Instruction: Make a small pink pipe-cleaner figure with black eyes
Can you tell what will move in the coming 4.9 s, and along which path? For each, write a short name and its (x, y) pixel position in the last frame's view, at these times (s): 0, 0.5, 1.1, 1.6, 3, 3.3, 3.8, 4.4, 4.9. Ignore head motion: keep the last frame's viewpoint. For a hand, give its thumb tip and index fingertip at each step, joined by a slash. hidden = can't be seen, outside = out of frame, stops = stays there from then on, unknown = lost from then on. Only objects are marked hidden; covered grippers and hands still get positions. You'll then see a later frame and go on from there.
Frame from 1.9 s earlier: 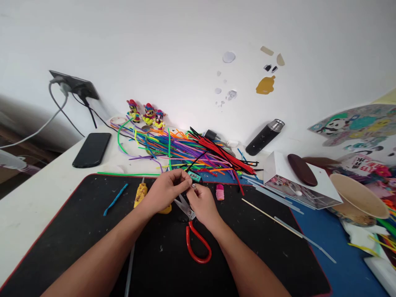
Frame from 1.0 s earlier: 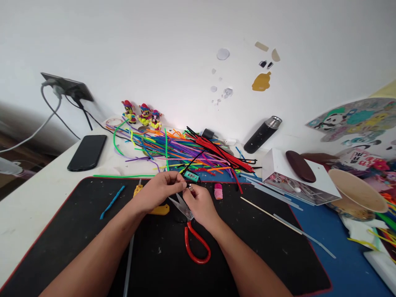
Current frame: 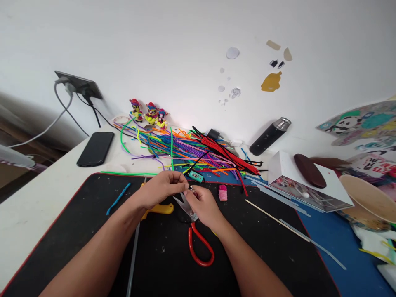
small pink lighter with metal top: (191, 188) (192, 187) (205, 180) (204, 182) (201, 183) (203, 181) (195, 188) (203, 181) (203, 182)
left hand: (192, 187)/(185, 191) (194, 181)/(186, 185) (191, 178)/(184, 183) (192, 181)/(187, 185) (193, 180)/(188, 184) (193, 177)/(186, 182) (192, 176)/(186, 182) (193, 179)/(187, 184) (195, 180)/(191, 185)
right hand: (183, 190)/(192, 201) (185, 187)/(191, 198) (194, 179)/(195, 184) (194, 180)/(196, 184) (192, 181)/(194, 187) (194, 180)/(195, 186) (185, 188)/(190, 196) (194, 179)/(194, 185) (193, 180)/(195, 186)

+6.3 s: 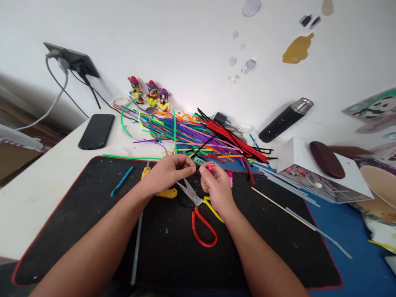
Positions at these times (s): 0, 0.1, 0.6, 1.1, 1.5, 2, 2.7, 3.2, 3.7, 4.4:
small pink lighter with metal top: (211, 167) (211, 167) (211, 166) (209, 166) (210, 166) (208, 167) (208, 169) (211, 167) (208, 169) (200, 176)
right hand: (200, 166)/(203, 172) (200, 165)/(202, 171) (201, 165)/(201, 171) (200, 165)/(200, 170) (199, 166)/(202, 171) (197, 166)/(200, 172) (197, 167)/(200, 173) (200, 166)/(201, 172) (198, 168)/(199, 174) (198, 177)/(197, 175)

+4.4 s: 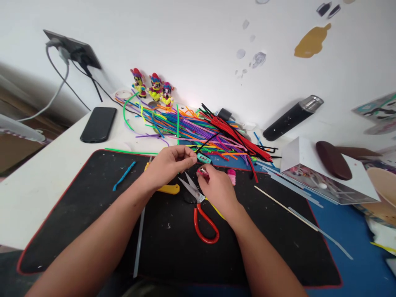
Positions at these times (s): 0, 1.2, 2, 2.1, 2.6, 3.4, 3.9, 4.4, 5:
small pink lighter with metal top: (203, 172) (213, 167) (213, 166) (213, 166) (211, 166) (207, 169) (202, 173) stops
tiny black pipe-cleaner piece: (198, 159) (200, 163) (200, 163) (201, 163) (200, 164) (197, 160) (200, 166) stops
left hand: (201, 161)/(195, 162) (202, 163)/(197, 166) (202, 164)/(198, 167) (203, 164)/(198, 167) (203, 164)/(197, 167) (199, 159)/(194, 164) (205, 167)/(197, 169) (202, 171)/(199, 172) (201, 172)/(199, 172)
right hand: (200, 174)/(199, 171) (200, 165)/(200, 167) (201, 165)/(202, 170) (201, 166)/(202, 170) (200, 166)/(200, 170) (198, 168)/(205, 183) (193, 172)/(202, 185) stops

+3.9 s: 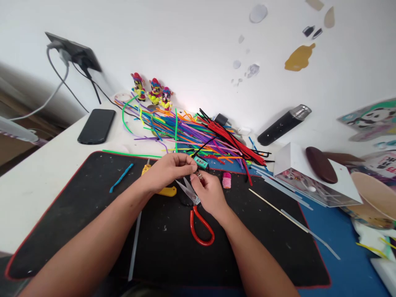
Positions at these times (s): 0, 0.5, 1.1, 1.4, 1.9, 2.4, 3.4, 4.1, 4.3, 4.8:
small pink lighter with metal top: (199, 176) (200, 176) (199, 176) (199, 176) (200, 175) (200, 176) (212, 170) (211, 172) (214, 171) (211, 171)
right hand: (191, 175)/(198, 187) (192, 175)/(198, 187) (192, 175)/(198, 187) (192, 174)/(198, 187) (192, 175)/(199, 187) (193, 175)/(199, 187) (199, 168)/(201, 170) stops

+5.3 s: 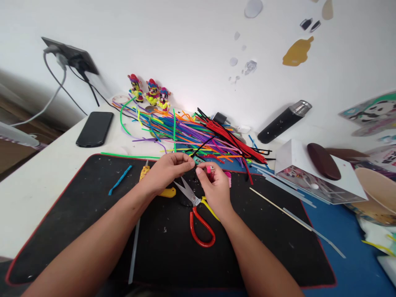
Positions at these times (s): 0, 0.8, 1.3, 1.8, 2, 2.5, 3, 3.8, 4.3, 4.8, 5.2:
small pink lighter with metal top: (209, 169) (209, 170) (213, 169) (212, 169) (212, 169) (211, 169) (210, 170) (237, 162) (234, 163) stops
left hand: (199, 164)/(193, 168) (200, 165)/(193, 170) (199, 164)/(197, 163) (201, 170)/(196, 167) (201, 165)/(196, 164) (202, 164)/(194, 167) (201, 166)/(193, 169) (204, 181)/(199, 184) (203, 180)/(200, 180) (202, 175)/(198, 179) (191, 172)/(191, 172)
right hand: (198, 167)/(197, 169) (198, 167)/(198, 170) (201, 164)/(201, 170) (199, 166)/(199, 170) (199, 166)/(200, 171) (199, 166)/(200, 171) (197, 167)/(198, 171) (224, 157)/(222, 162) (224, 158)/(220, 163) (221, 159)/(218, 163) (220, 159)/(217, 163)

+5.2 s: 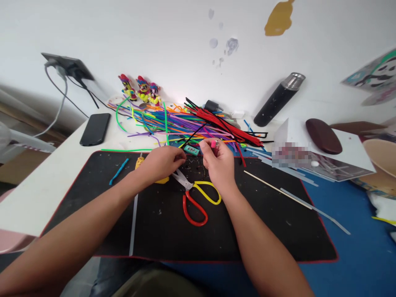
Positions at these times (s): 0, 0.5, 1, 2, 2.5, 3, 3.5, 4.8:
small pink lighter with metal top: (214, 144) (212, 145) (208, 146) (200, 151) (203, 149) (201, 151) (204, 150) (201, 152)
left hand: (183, 160)/(184, 161) (184, 165)/(185, 166) (188, 156)/(186, 158) (188, 153)/(185, 155) (191, 155)/(187, 158) (191, 152)/(187, 156) (187, 145)/(183, 151) (189, 151)/(179, 159)
right hand: (200, 140)/(202, 146) (198, 141)/(201, 148) (195, 143)/(196, 149) (191, 151)/(191, 153) (192, 149)/(192, 153) (189, 150)/(191, 155) (191, 147)/(192, 153) (189, 150)/(190, 155)

